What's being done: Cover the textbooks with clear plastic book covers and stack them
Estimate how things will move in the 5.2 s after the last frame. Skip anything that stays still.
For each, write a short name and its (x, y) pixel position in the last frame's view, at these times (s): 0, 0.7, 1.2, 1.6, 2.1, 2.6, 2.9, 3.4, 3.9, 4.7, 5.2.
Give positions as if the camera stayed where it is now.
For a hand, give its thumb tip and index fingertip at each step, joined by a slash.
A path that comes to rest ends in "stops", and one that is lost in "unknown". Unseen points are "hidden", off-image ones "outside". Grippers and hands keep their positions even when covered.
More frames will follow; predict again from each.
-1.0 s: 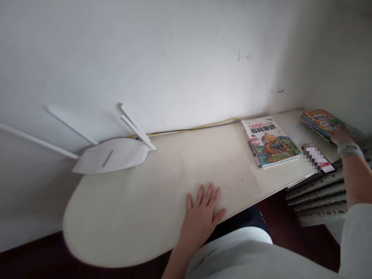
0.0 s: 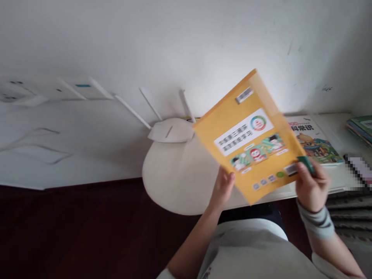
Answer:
orange Chinese textbook: (251, 139) (204, 168) (202, 169) (202, 171) (200, 171) (206, 168) (219, 167) (226, 168) (228, 167) stops
left hand: (233, 172)/(231, 158) (192, 163)/(193, 160) (193, 163)/(195, 158) (190, 168)/(189, 160) (189, 167)/(186, 158) (181, 183)/(190, 157) (237, 187)/(249, 173) (256, 187)/(259, 178) (257, 186)/(261, 178) (263, 187)/(266, 178) (267, 190)/(270, 182)

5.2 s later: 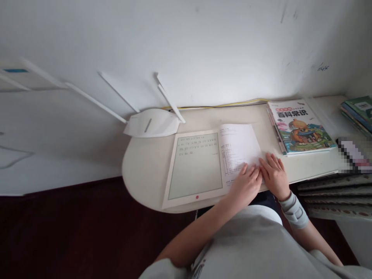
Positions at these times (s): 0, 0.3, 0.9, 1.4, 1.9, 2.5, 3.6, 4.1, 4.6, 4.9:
orange Chinese textbook: (217, 163) (217, 161) (218, 163) (220, 164) (226, 160) (231, 158) (234, 159) (232, 154) (211, 162) (205, 162)
clear plastic book cover: (225, 162) (224, 161) (221, 161) (221, 161) (221, 161) (221, 161) (227, 161) (225, 157) (200, 165) (193, 165)
left hand: (259, 182)/(263, 173) (194, 162)/(196, 148) (170, 167)/(161, 154) (173, 168)/(166, 155) (171, 169)/(173, 159) (171, 171)/(178, 162) (236, 184)/(237, 170) (245, 184)/(250, 170) (176, 176)/(177, 166) (174, 178)/(177, 166)
right hand: (262, 168)/(259, 160) (253, 170)/(253, 156) (223, 182)/(221, 165) (225, 181)/(222, 162) (233, 174)/(228, 157) (238, 174)/(234, 157) (266, 141)/(264, 132) (276, 138)/(268, 135) (201, 169)/(201, 145) (183, 172)/(184, 150)

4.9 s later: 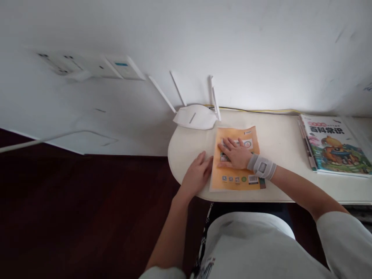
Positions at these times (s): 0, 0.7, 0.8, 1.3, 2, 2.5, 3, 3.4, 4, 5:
orange Chinese textbook: (236, 159) (243, 159) (243, 160) (258, 165) (253, 168) (294, 159) (286, 161) (278, 160) (283, 161) (279, 158)
clear plastic book cover: (232, 159) (240, 159) (242, 160) (260, 165) (254, 168) (295, 159) (282, 161) (272, 160) (276, 161) (272, 157)
left hand: (209, 167)/(211, 157) (224, 154)/(222, 145) (230, 156)/(230, 150) (243, 152)/(242, 150) (235, 153)/(238, 155) (297, 159)/(297, 144) (259, 174)/(256, 159) (259, 175)/(255, 160) (247, 174)/(244, 158) (271, 189)/(265, 166)
right hand: (219, 163)/(220, 144) (257, 150)/(259, 138) (261, 152)/(261, 141) (275, 150)/(263, 151) (270, 155)/(272, 144) (318, 140)/(289, 144) (297, 157)/(295, 151) (267, 163)/(262, 151) (260, 169)/(259, 153) (293, 158)/(295, 150)

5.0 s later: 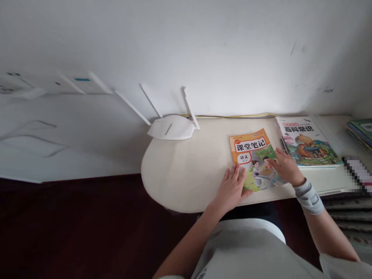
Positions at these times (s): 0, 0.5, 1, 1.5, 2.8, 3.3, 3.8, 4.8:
orange Chinese textbook: (257, 160) (250, 162) (240, 166) stops
clear plastic book cover: (250, 161) (242, 163) (242, 163) (229, 168) (231, 166) (228, 168) stops
left hand: (251, 192)/(244, 170) (221, 177)/(209, 162) (208, 180)/(198, 166) (208, 181)/(205, 169) (203, 192)/(206, 177) (239, 195)/(236, 173) (239, 191)/(245, 177) (233, 194)/(241, 178)
right hand: (269, 160)/(271, 152) (224, 175)/(222, 156) (211, 182)/(211, 167) (223, 209)/(210, 189) (218, 203)/(211, 197) (224, 143)/(222, 131) (225, 144)/(225, 134) (223, 151)/(221, 139)

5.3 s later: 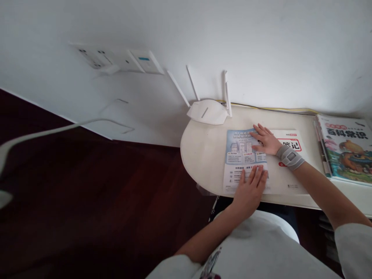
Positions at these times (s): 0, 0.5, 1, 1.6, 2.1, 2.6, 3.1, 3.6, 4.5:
orange Chinese textbook: (267, 160) (266, 161) (265, 160) (274, 158) (287, 160) (282, 163) (278, 160) (275, 160) (269, 158)
clear plastic book cover: (258, 160) (258, 160) (258, 160) (264, 155) (285, 160) (281, 163) (277, 157) (275, 158) (269, 155)
left hand: (256, 187)/(265, 173) (254, 187)/(262, 173) (221, 169)/(215, 158) (220, 143)/(237, 144) (309, 178)/(303, 154) (271, 142)/(264, 134) (246, 139)/(241, 142) (249, 132)/(248, 132) (241, 125)/(239, 121)
right hand: (251, 148)/(249, 133) (251, 151)/(248, 135) (254, 143)/(253, 130) (272, 155)/(262, 140) (318, 155)/(322, 140) (304, 157)/(302, 155) (292, 132)/(291, 124) (301, 139)/(301, 142) (302, 131)/(300, 129)

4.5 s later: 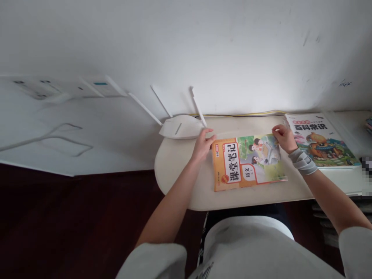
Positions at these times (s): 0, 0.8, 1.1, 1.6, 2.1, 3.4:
orange Chinese textbook: (248, 162) (250, 164) (249, 164) (250, 165) (246, 165) (292, 147)
clear plastic book cover: (248, 160) (250, 163) (249, 164) (249, 165) (246, 165) (291, 147)
left hand: (215, 136)/(214, 132) (227, 143)/(228, 137) (247, 153)/(245, 143) (228, 149)/(222, 142) (242, 176)/(246, 174) (279, 142)/(277, 130)
right hand: (273, 132)/(271, 130) (263, 141)/(263, 135) (247, 154)/(246, 144) (261, 151)/(263, 140) (246, 154)/(246, 144) (294, 158)/(290, 146)

